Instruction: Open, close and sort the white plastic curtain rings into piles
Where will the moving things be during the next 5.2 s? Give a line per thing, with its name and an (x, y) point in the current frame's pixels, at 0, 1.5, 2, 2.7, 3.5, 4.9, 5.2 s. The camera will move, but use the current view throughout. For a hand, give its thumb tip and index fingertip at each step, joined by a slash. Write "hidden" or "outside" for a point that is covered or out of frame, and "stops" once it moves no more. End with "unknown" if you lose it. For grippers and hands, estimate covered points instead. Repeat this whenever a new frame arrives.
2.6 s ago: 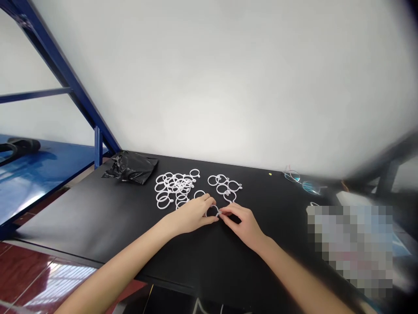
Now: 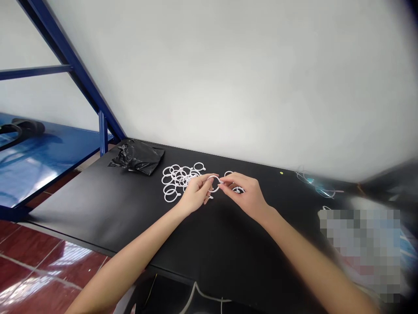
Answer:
left hand: (216, 176)/(220, 178) (223, 192)/(219, 167) (212, 186)/(213, 199) (217, 186)/(216, 187) (220, 191)/(222, 193) (222, 197)/(221, 206) (215, 192)/(213, 206)
right hand: (222, 186)/(218, 183) (226, 185)/(223, 188) (216, 194)/(214, 196) (229, 188)/(228, 186) (241, 213)/(233, 212) (225, 202)/(224, 207) (217, 200)/(218, 208)

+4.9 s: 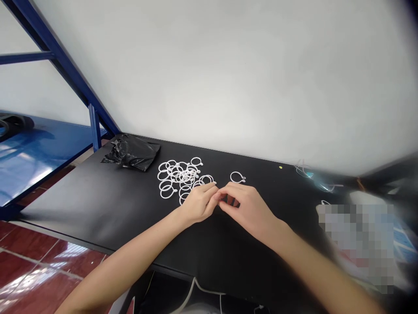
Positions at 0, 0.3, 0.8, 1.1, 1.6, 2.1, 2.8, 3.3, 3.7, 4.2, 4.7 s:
white curtain ring: (236, 177) (236, 177) (235, 176) (221, 180) (212, 189) (220, 190) hidden hidden hidden hidden hidden
white curtain ring: (234, 189) (234, 189) (234, 189) (234, 189) (234, 189) (234, 190) (223, 180) (213, 189) (211, 191) (217, 192) hidden
left hand: (218, 194)/(218, 202) (211, 189)/(209, 202) (218, 184)/(215, 186) (222, 188)/(222, 172) (211, 186)/(211, 198) (218, 184)/(217, 183) (221, 188)/(222, 175) (215, 176)/(209, 193) (218, 175)/(206, 198) (209, 198)/(214, 205) (182, 160)/(181, 155)
right hand: (222, 199)/(220, 204) (214, 197)/(215, 205) (244, 180)/(242, 179) (230, 184)/(228, 189) (215, 192)/(215, 199) (241, 195)/(230, 191) (227, 186)/(229, 189) (216, 186)/(219, 179) (214, 186)/(216, 189) (214, 202)/(218, 207) (217, 180)/(218, 184)

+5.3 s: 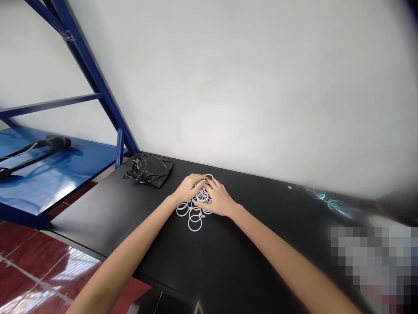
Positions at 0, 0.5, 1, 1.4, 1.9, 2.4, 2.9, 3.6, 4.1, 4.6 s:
pile of white curtain rings: (198, 201) (245, 216) (239, 213) (247, 213) (248, 214) (249, 218) stops
bunch of white curtain rings: hidden hidden hidden hidden (248, 201) (238, 204) (222, 213) (219, 218) stops
left hand: (205, 181)/(208, 179) (251, 191)/(251, 198) (226, 253)/(227, 210) (232, 206)/(231, 186) (226, 202)/(229, 193) (237, 210)/(239, 207) (227, 204)/(232, 204) (227, 205)/(231, 204) (228, 207)/(230, 205) (229, 208)/(231, 195)
right hand: (195, 203)/(201, 181) (242, 216)/(245, 197) (238, 225)/(240, 203) (248, 207)/(248, 199) (250, 207)/(245, 201) (241, 211)/(237, 200) (250, 192)/(249, 193) (233, 192)/(229, 198) (238, 191)/(236, 191) (237, 192)/(237, 198)

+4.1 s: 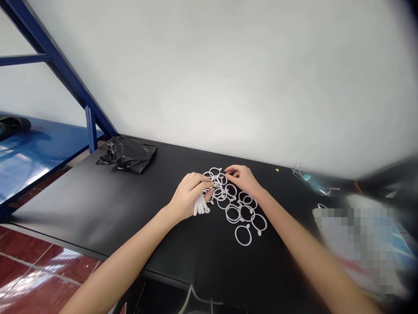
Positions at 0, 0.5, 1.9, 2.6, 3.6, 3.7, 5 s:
bunch of white curtain rings: (201, 205) (201, 204) (201, 201) (203, 203) (233, 168) (235, 168) (237, 171)
left hand: (212, 191)/(214, 190) (214, 193)/(215, 179) (210, 187)/(210, 187) (214, 193)/(220, 178) (260, 168)/(273, 153) (264, 167)/(279, 155) (233, 176)/(246, 168)
right hand: (226, 175)/(224, 175) (223, 176)/(223, 182) (218, 173)/(218, 177) (211, 193)/(210, 199) (227, 187)/(228, 180) (226, 190)/(228, 181) (237, 176)/(225, 185)

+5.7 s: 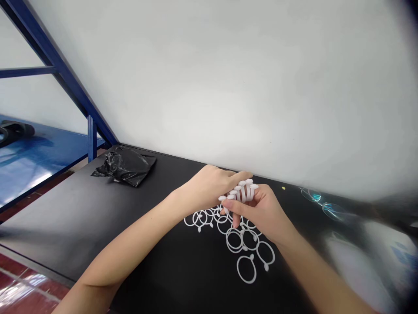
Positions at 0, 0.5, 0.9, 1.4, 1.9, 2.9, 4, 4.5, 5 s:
bunch of white curtain rings: (240, 193) (242, 202) (241, 200) (240, 193) (254, 186) (254, 181) (220, 185) (168, 190) (164, 192)
left hand: (233, 191)/(243, 182) (243, 196)/(248, 191) (252, 192)/(249, 195) (237, 196)/(251, 185) (225, 186)/(227, 189) (235, 175)/(224, 182) (211, 190)/(218, 181) (162, 190)/(167, 185) (158, 193)/(163, 186)
right hand: (220, 202)/(226, 213) (241, 203)/(231, 237) (244, 209)/(228, 227) (227, 213)/(227, 219) (242, 195)/(240, 214) (239, 189)/(236, 205) (238, 185)/(237, 186) (231, 199)/(231, 199) (214, 206)/(212, 197)

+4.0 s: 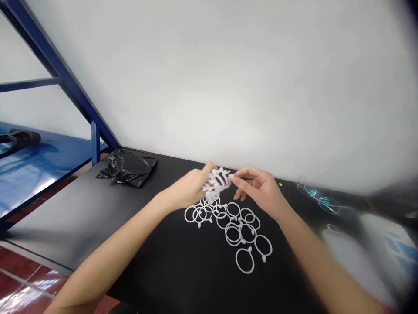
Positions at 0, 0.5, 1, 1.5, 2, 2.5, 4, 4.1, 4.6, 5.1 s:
bunch of white curtain rings: (217, 182) (169, 190) (165, 191) stops
small bunch of white curtain rings: hidden hidden hidden hidden (196, 211) (197, 212) (199, 231) (203, 217) (226, 205) (224, 211)
bunch of white curtain rings: hidden hidden hidden hidden (221, 198) (213, 192) (217, 204) (222, 199) (258, 198) (248, 212)
left hand: (208, 187)/(215, 179) (163, 190)/(168, 185) (159, 193)/(164, 186) (197, 211)/(200, 205) (185, 207)/(197, 206) (191, 204)/(195, 210) (196, 222)/(201, 226) (203, 210)/(204, 216) (243, 201)/(249, 179) (237, 204)/(248, 193)
right hand: (233, 181)/(233, 182) (228, 195)/(229, 196) (213, 204)/(211, 195) (220, 198)/(220, 200) (219, 193)/(217, 195) (215, 192)/(214, 191) (222, 201)/(219, 201) (227, 196)/(221, 196) (254, 186)/(247, 189) (241, 203)/(237, 196)

